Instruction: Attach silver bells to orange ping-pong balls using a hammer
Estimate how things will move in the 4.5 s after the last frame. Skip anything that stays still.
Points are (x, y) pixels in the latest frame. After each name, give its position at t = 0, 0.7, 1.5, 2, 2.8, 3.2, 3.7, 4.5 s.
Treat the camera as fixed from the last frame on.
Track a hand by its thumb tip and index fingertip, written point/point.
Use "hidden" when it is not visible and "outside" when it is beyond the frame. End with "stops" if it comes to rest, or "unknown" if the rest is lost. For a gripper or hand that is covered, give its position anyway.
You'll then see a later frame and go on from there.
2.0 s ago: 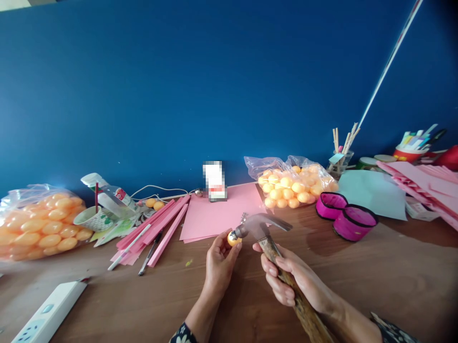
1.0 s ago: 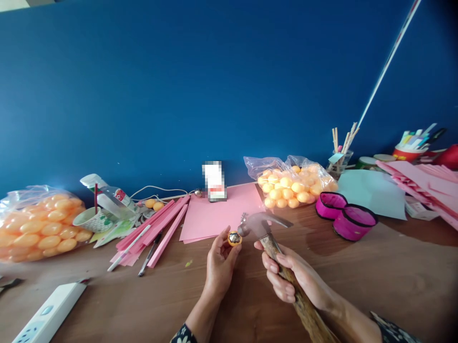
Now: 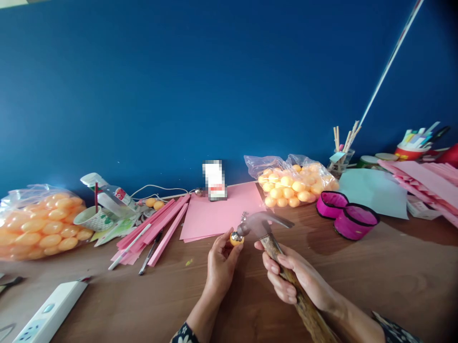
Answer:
claw hammer with wooden handle: (289, 277) (286, 277) (287, 277) (287, 276) (289, 272) (301, 274) (341, 271) (353, 258)
orange ping-pong ball with silver bell: (236, 239) (237, 239) (234, 238) (231, 237) (228, 237) (224, 239) (225, 239) (228, 240)
left hand: (241, 244)/(234, 229) (241, 244)/(234, 231) (240, 242)/(232, 230) (230, 238)/(227, 225) (224, 235)/(226, 227) (219, 236)/(224, 229) (221, 237)/(224, 229) (225, 238)/(226, 230)
right hand: (276, 254)/(262, 245) (274, 255)/(261, 249) (275, 253)/(262, 246) (275, 252)/(263, 242) (272, 251)/(261, 245) (274, 267)/(268, 256) (313, 266)/(309, 258) (327, 253)/(316, 240)

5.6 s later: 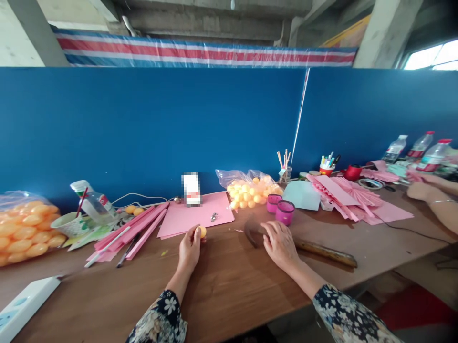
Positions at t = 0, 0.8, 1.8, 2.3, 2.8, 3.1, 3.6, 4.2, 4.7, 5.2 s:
left hand: (200, 228)/(201, 226) (201, 226)/(203, 220) (200, 223)/(204, 219) (199, 224)/(202, 220) (204, 225)/(207, 219) (203, 225)/(203, 217) (204, 225)/(208, 219) stops
right hand: (269, 236)/(261, 225) (234, 239)/(228, 228) (206, 232)/(206, 223) (206, 231)/(206, 221) (206, 232)/(204, 221) (205, 232)/(204, 222) (207, 233)/(206, 225) (207, 228)/(206, 226) stops

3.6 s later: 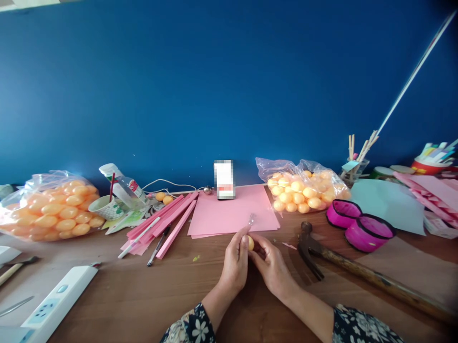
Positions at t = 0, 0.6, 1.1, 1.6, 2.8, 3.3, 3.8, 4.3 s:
left hand: (248, 237)/(250, 226) (245, 239)/(248, 230) (252, 247)/(252, 230) (249, 246)/(252, 231) (249, 246)/(251, 230) (252, 249)/(250, 227) (247, 247)/(252, 232) (249, 239)/(252, 228)
right hand: (251, 248)/(248, 234) (254, 243)/(250, 237) (256, 238)/(252, 237) (254, 239)/(251, 237) (251, 243)/(249, 235) (252, 242)/(250, 235) (251, 242)/(249, 234) (255, 243)/(257, 228)

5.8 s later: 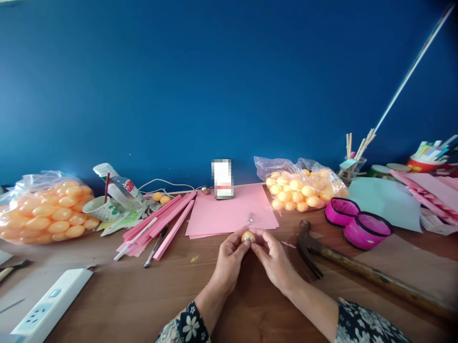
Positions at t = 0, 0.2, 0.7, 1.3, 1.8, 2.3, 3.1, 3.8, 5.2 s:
orange ping-pong ball with silver bell: (248, 238) (248, 238) (245, 239) (244, 241) (233, 235) (236, 235) (234, 232) (235, 229) (238, 233)
left hand: (250, 240)/(248, 226) (250, 240)/(249, 227) (241, 234)/(242, 227) (239, 234)/(244, 229) (231, 229)/(235, 222) (233, 229)/(237, 222) (239, 230)/(238, 225) (233, 229)/(234, 221) (236, 229)/(237, 225)
right hand: (252, 243)/(250, 230) (254, 240)/(251, 230) (259, 232)/(256, 229) (258, 220)/(252, 223) (258, 219)/(255, 220) (248, 229)/(246, 230) stops

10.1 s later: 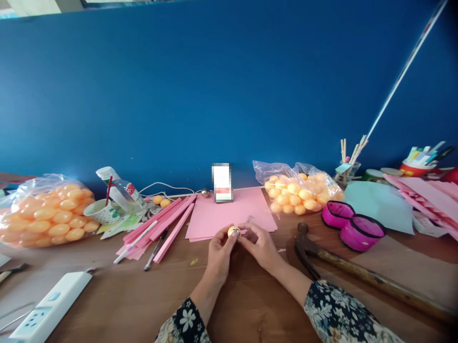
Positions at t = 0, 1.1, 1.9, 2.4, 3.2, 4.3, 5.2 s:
right hand: (240, 236)/(238, 227) (236, 235)/(235, 230) (239, 232)/(237, 224) (242, 237)/(240, 228) (241, 237)/(238, 225) (246, 232)/(241, 230) (245, 229)/(242, 228)

